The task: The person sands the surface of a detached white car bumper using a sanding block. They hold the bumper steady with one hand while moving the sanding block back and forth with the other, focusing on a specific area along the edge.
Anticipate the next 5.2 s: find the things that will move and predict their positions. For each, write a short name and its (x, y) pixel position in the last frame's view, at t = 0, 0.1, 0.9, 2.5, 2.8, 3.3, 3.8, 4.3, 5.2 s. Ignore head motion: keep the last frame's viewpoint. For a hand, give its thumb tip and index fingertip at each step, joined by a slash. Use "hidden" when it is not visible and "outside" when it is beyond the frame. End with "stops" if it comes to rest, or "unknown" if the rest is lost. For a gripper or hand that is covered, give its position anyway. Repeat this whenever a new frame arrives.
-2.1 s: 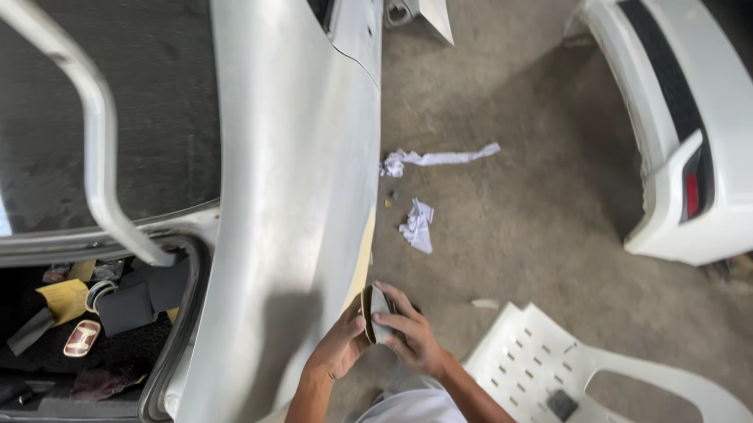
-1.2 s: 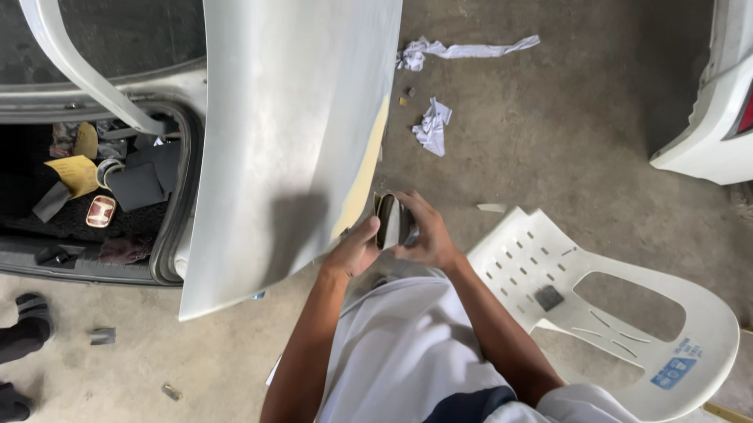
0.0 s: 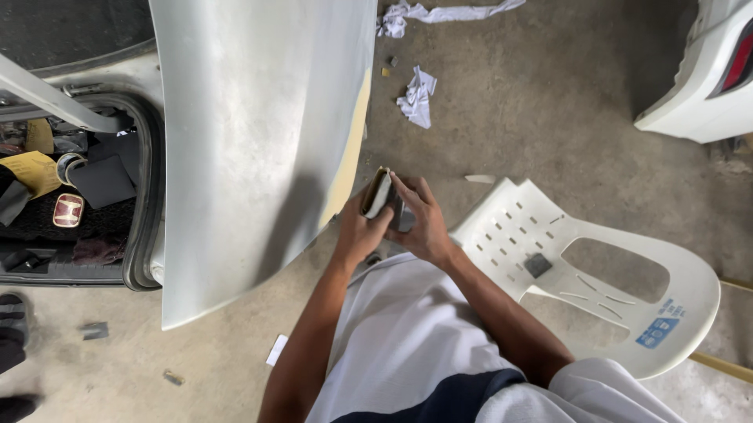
sanding block wrapped in grey sandpaper: (384, 197) (378, 197) (341, 63) (325, 186) (360, 19) (356, 31) (351, 43) (346, 55) (387, 153)
left hand: (390, 206)/(387, 184) (382, 206)/(381, 185) (265, 128)/(256, 113) (264, 123)/(261, 111) (266, 123)/(262, 111) (267, 121)/(263, 108) (269, 125)/(262, 110) (271, 136)/(261, 120) (263, 116)/(254, 93)
right hand: (382, 229)/(393, 170) (378, 232)/(390, 172) (336, 83)/(345, 48) (347, 135)/(353, 121) (352, 57)/(361, 35) (353, 65)/(353, 40) (350, 60)/(354, 47) (344, 80)/(343, 64) (330, 63)/(333, 41)

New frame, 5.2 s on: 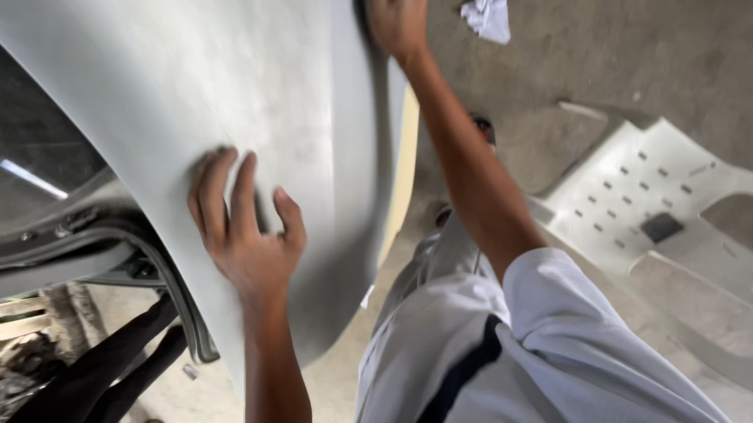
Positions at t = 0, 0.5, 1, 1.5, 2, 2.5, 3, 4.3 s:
sanding block wrapped in grey sandpaper: (451, 149) (487, 218) (541, 180) (377, 187) (333, 115) (352, 224) hidden (339, 155)
left hand: (271, 187)/(252, 157) (343, 75)/(302, 1) (359, 205)/(348, 141) (313, 324)/(282, 290) (306, 337)/(281, 305) (313, 304)/(286, 270) (316, 284)/(286, 248) (271, 330)/(255, 286)
right hand: (353, 33)/outside (477, 244)/(481, 208) (536, 176)/(540, 146) (393, 218)/(393, 184) (338, 157)/(339, 131) (356, 217)/(359, 199) unknown

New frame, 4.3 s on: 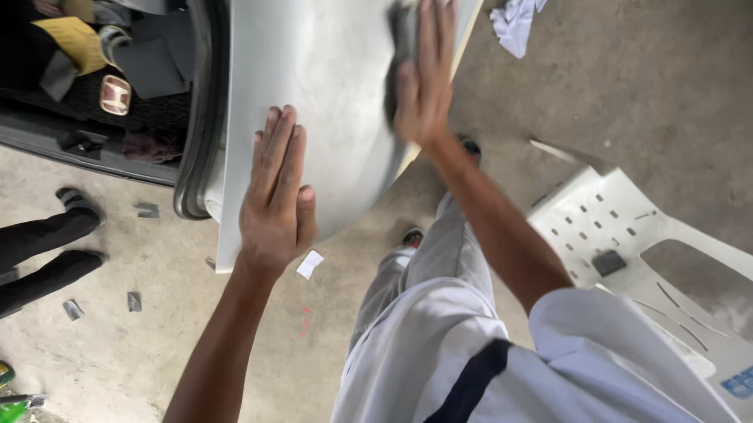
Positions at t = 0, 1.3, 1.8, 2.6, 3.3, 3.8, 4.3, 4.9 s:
sanding block wrapped in grey sandpaper: (406, 47) (451, 222) (473, 159) (483, 177) (434, 213) (455, 86) outside (416, 107)
small dark sandpaper piece: (608, 263) (623, 258) (612, 257) stops
left hand: (301, 180)/(299, 127) (461, 229)/(445, 207) (478, 166)/(461, 151) (479, 181)/(484, 151) (421, 189)/(415, 203) (323, 110)/(306, 94) (264, 117)/(241, 97) (267, 116)/(248, 90)
right hand: (406, 73)/(423, 22) (597, 238)/(629, 251) (486, 161)/(477, 147) (482, 205)/(525, 139) (462, 217)/(439, 180) (441, 98)/(456, 65) (470, 33)/(459, 16) (415, 113)/(427, 78)

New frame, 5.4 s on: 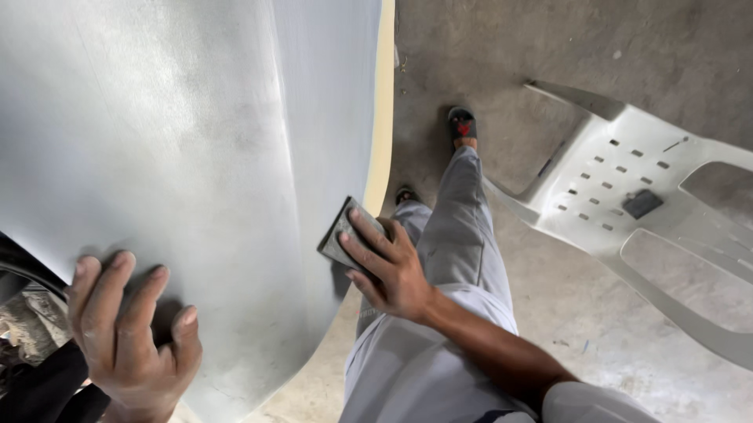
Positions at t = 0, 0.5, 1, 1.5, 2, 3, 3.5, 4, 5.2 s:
sanding block wrapped in grey sandpaper: (352, 235) (349, 218) (356, 113) (357, 52) (372, 13) (358, 59) (357, 109) (353, 175) (375, 13)
left hand: (192, 309)/(161, 273) (197, 306)/(162, 269) (197, 306)/(165, 266) (200, 309)/(160, 266) (200, 304)/(161, 264) (207, 299)/(161, 258) (206, 298)/(158, 257) (205, 298)/(152, 256) (196, 313)/(140, 278)
right hand: (360, 224)/(349, 200) (365, 212)/(354, 179) (363, 134)/(358, 101) (361, 95)/(357, 74) (372, 71)/(367, 49) (375, 100)/(360, 73) (358, 138)/(349, 106) (362, 183)/(356, 148) (374, 55)/(369, 29)

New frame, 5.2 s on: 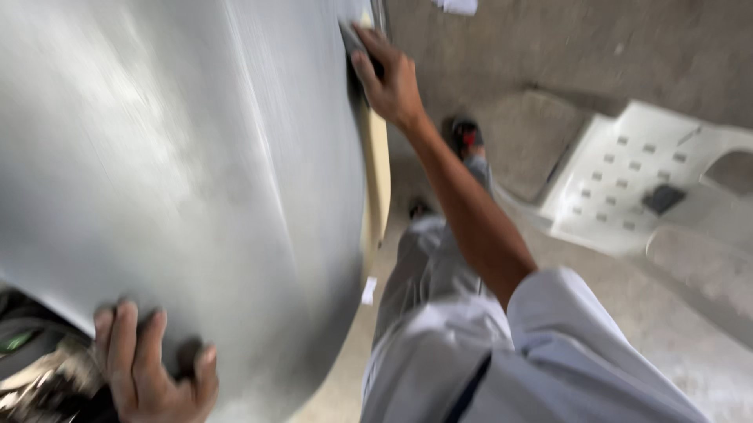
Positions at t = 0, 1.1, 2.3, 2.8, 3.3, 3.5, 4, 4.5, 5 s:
sanding block wrapped in grey sandpaper: (358, 49) (343, 148) hidden hidden (278, 163) (269, 203) (255, 206) (276, 321) (289, 336)
right hand: (360, 87)/(354, 64) (378, 145)/(346, 119) (287, 122)/(291, 71) unknown

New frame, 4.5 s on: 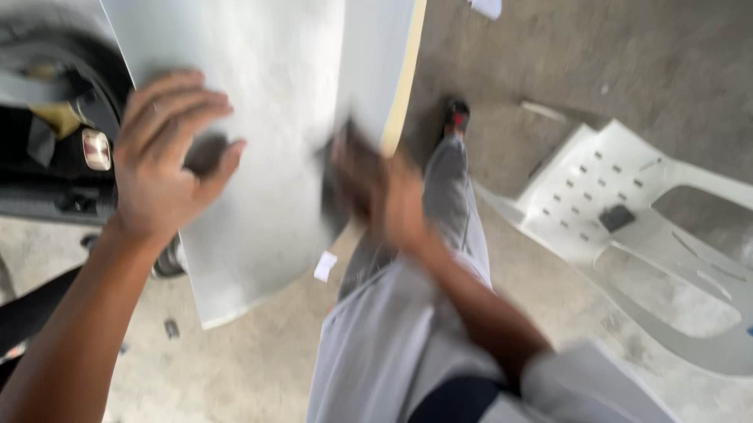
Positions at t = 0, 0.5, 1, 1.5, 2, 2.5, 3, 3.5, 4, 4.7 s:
sanding block wrapped in grey sandpaper: (347, 162) (347, 186) (401, 163) (505, 155) (459, 193) (454, 215) (432, 230) (381, 28) (364, 26) (344, 197)
left hand: (241, 138)/(225, 115) (243, 129)/(226, 110) (331, 167)/(315, 139) (515, 251)/(483, 201) (441, 257)/(441, 235) (459, 279)/(449, 252) (460, 277)/(424, 232) (254, 148)/(221, 114) (245, 171)/(211, 133) (247, 181)/(216, 145)
right hand: (344, 172)/(344, 146) (353, 190)/(350, 165) (395, 174)/(433, 127) (555, 159)/(483, 120) (522, 164)/(434, 163) (504, 183)/(419, 196) (485, 223)/(429, 192) (382, 67)/(387, 20) (369, 90)/(360, 44) (350, 200)/(335, 172)

